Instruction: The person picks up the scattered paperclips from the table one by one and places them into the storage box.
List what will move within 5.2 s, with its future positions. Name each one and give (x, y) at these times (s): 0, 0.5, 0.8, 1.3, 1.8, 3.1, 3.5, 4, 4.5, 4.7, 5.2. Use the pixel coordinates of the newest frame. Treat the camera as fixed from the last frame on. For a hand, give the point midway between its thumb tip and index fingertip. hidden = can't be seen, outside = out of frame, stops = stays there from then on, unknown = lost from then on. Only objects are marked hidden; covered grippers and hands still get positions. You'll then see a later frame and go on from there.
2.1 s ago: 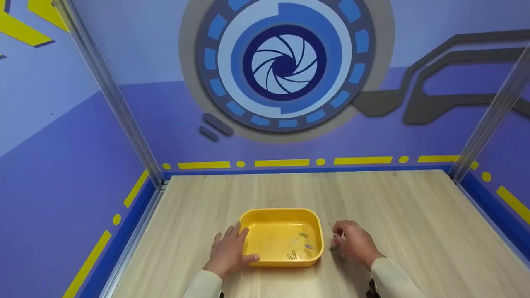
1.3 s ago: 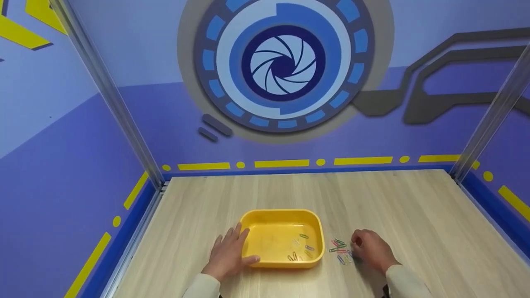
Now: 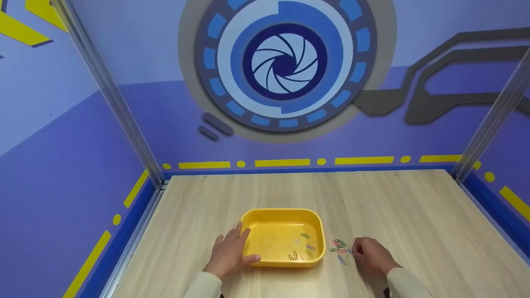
pink paperclip: (342, 252) (342, 252) (342, 252) (342, 252) (342, 252) hidden hidden (342, 248) (334, 244) (332, 236) (324, 230)
right hand: (357, 257) (356, 250) (354, 248) (351, 247) (347, 247) (342, 254) (344, 255) (345, 254) (338, 245) (334, 240) (326, 233)

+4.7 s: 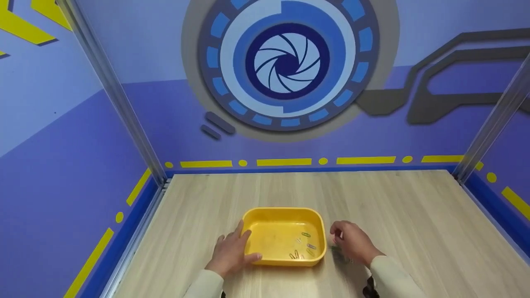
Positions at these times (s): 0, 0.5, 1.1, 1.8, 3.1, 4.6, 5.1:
pink paperclip: (333, 235) (325, 229) (314, 231) (304, 236) (305, 250) stops
right hand: (335, 239) (328, 232) (317, 235) (307, 239) (338, 243) (351, 260) (351, 258)

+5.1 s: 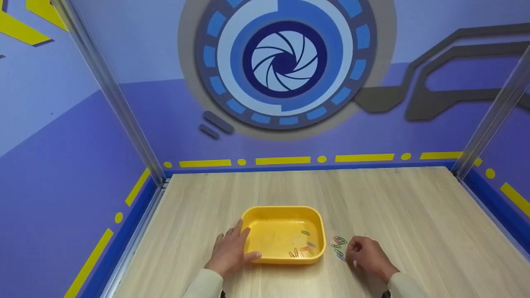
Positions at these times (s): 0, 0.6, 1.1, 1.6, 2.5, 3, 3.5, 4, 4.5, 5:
yellow paperclip: (347, 253) (345, 247) (339, 242) (334, 235) (318, 232) (314, 232) (307, 243) stops
right hand: (350, 255) (348, 247) (345, 243) (337, 236) (321, 233) (319, 233) (326, 232) (339, 233) (351, 236) (363, 245)

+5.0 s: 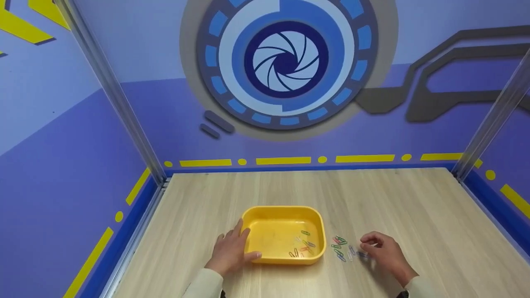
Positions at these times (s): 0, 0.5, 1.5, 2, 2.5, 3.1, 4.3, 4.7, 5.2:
blue paperclip: (359, 253) (359, 253) (359, 254) (355, 248) (345, 243) (332, 236) (303, 232) (299, 245) (299, 245)
right hand: (363, 245) (365, 253) (365, 256) (359, 249) (349, 243) (335, 238) (308, 234) (307, 233) (319, 233)

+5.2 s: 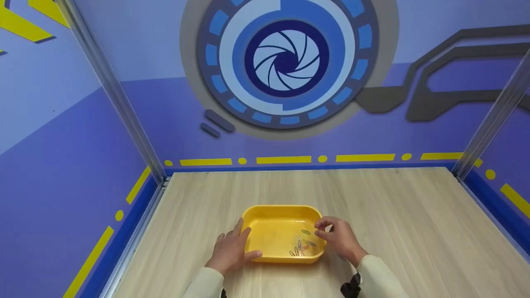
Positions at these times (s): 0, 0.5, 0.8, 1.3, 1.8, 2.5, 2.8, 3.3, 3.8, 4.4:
right hand: (319, 233) (336, 234) (339, 237) (350, 243) (355, 248) (356, 250) (356, 252) (357, 253) (356, 250) (349, 245)

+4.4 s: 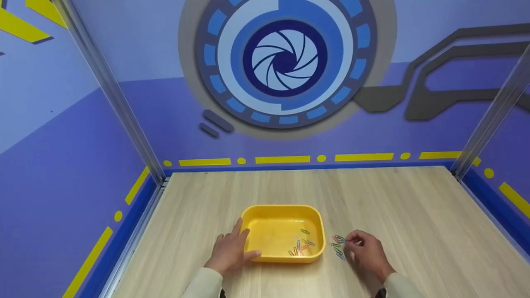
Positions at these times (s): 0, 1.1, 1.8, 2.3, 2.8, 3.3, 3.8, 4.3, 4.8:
blue paperclip: (345, 243) (323, 231) (314, 230) (303, 229) (294, 243) stops
right hand: (348, 244) (325, 234) (317, 232) (308, 231) (313, 230) (326, 231) (338, 236) (350, 246) (352, 254)

